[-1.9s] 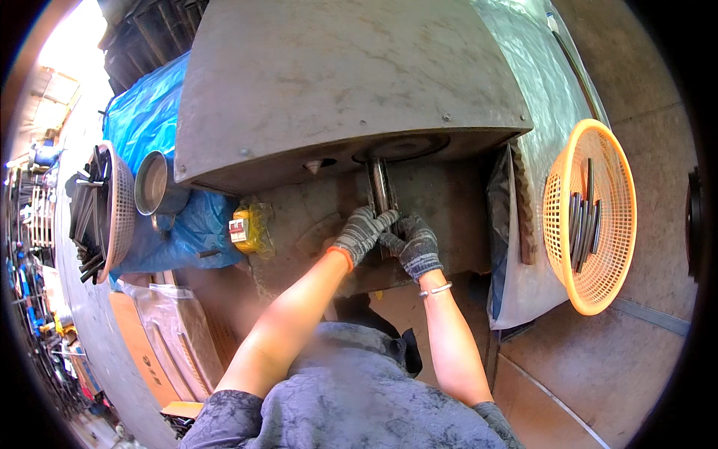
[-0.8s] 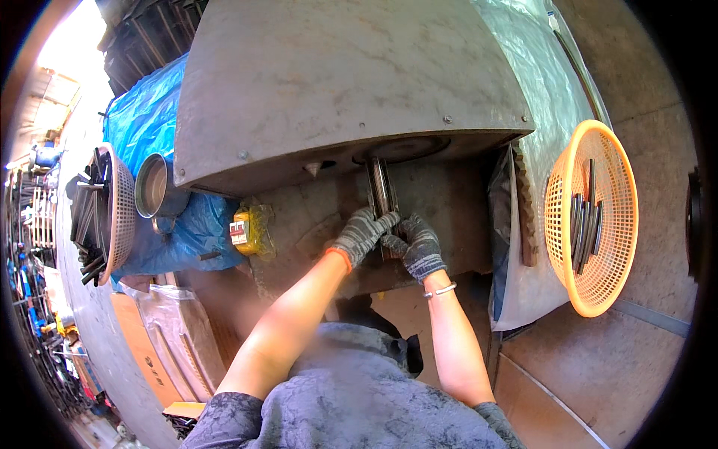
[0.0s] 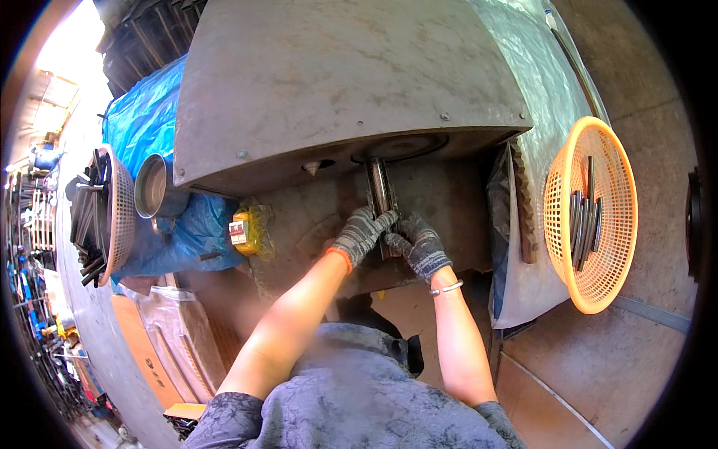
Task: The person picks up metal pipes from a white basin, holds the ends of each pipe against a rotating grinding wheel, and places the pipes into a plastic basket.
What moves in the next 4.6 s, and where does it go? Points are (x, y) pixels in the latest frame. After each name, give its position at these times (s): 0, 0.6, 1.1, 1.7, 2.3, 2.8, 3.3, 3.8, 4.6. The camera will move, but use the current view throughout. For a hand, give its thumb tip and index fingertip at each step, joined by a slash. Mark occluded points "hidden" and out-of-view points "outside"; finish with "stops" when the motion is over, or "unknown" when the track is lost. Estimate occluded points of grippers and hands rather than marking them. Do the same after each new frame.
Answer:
dark metal pipe: (381, 195) (382, 196) (381, 195) (385, 196) (337, 208) (330, 198) (331, 195) (405, 189) (404, 180)
left hand: (401, 213)/(386, 222) (400, 211)/(390, 225) (399, 212)/(388, 225) (383, 239)/(377, 215) (342, 204)/(353, 208) (326, 192)/(344, 201) (332, 193)/(344, 201) (412, 193)/(422, 198) (410, 176)/(417, 182)
right hand: (383, 237)/(393, 227) (381, 236)/(397, 228) (386, 236)/(393, 227) (383, 235)/(409, 209) (336, 244)/(338, 222) (328, 232)/(341, 212) (326, 232)/(334, 213) (401, 232)/(410, 217) (408, 209)/(404, 194)

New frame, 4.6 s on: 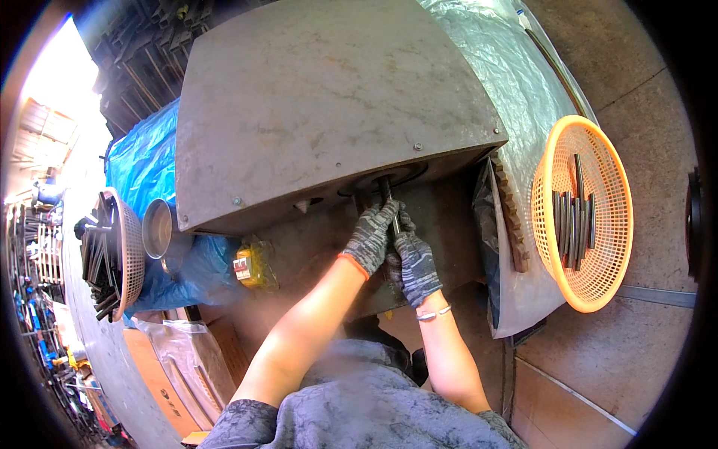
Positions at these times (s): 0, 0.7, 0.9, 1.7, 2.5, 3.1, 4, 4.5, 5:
dark metal pipe: (390, 208) (391, 207) (391, 206) (386, 231) (272, 267) (246, 277) (234, 287) (207, 303) (174, 355)
small black plug with blue ring: (216, 292) (216, 292) (216, 292) (216, 292) (216, 292) (216, 292) (216, 292) (216, 292) (186, 279)
left hand: (396, 203)/(403, 208) (399, 201)/(402, 207) (397, 200)/(399, 207) (383, 215)/(388, 209) (253, 247)/(251, 228) (227, 254)/(228, 236) (213, 261)/(213, 247) (172, 278)/(187, 265) (161, 331)/(163, 323)
right hand: (397, 234)/(393, 220) (392, 230)/(393, 217) (392, 228)/(394, 214) (391, 263)/(389, 263) (293, 296)/(296, 276) (264, 305)/(269, 296) (253, 317)/(257, 307) (233, 332)/(237, 327) (191, 283)/(187, 276)

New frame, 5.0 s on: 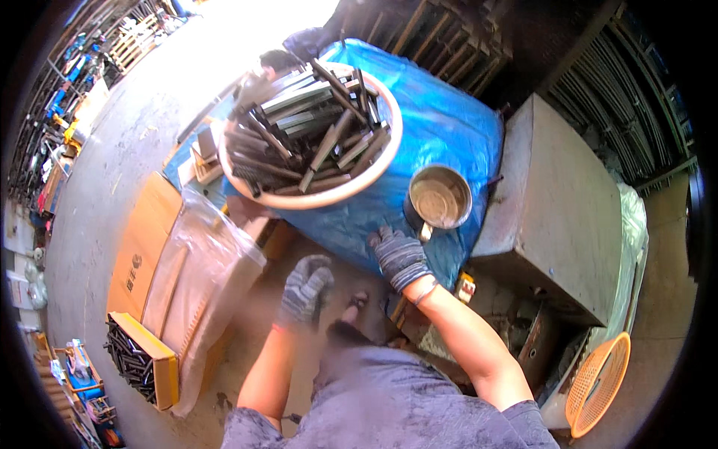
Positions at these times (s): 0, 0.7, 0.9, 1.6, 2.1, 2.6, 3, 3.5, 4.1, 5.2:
dark metal pipe: (315, 305) (380, 274) (391, 283) (412, 272) (410, 278) (411, 276) (412, 276) (415, 277) (421, 276) (333, 297)
small black plug with blue ring: (374, 239) (420, 270) (429, 287) (422, 318) (410, 320) (411, 316) (408, 317) (406, 319) (412, 319) (353, 330)
left hand: (327, 272)/(327, 262) (401, 294)/(407, 266) (419, 304)/(433, 274) (408, 240)/(421, 236) (405, 245)/(423, 247) (410, 250)/(419, 255) (408, 250)/(426, 257) (411, 255)/(428, 259) (418, 257)/(438, 261) (320, 282)/(337, 281)
right hand: (381, 249)/(377, 238) (427, 289)/(433, 264) (439, 303)/(444, 282) (428, 328)/(438, 311) (414, 328)/(425, 311) (416, 327)/(426, 309) (415, 327)/(425, 310) (412, 327)/(424, 311) (418, 326)/(428, 310) (353, 336)/(359, 325)

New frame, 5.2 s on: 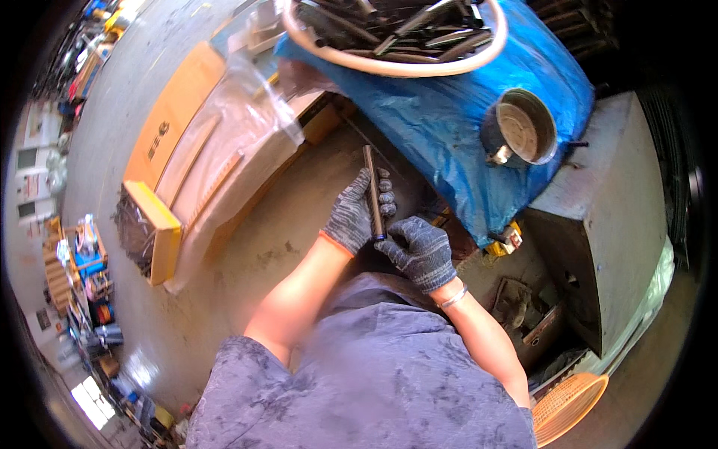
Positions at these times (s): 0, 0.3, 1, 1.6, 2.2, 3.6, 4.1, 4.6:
dark metal pipe: (374, 191) (342, 201) (335, 206) (339, 206) (346, 205) stops
small black plug with blue ring: (379, 238) (354, 243) (349, 250) (358, 250) (360, 250) (365, 248) stops
left hand: (365, 169)/(384, 174) (328, 183)/(346, 186) (322, 189)/(339, 189) (331, 191)/(345, 194) (338, 193)/(351, 194) (347, 191)/(355, 195) stops
right hand: (382, 244)/(393, 233) (356, 249)/(367, 241) (354, 257)/(364, 250) (361, 257)/(370, 250) (362, 259)/(373, 250) (366, 256)/(377, 248) stops

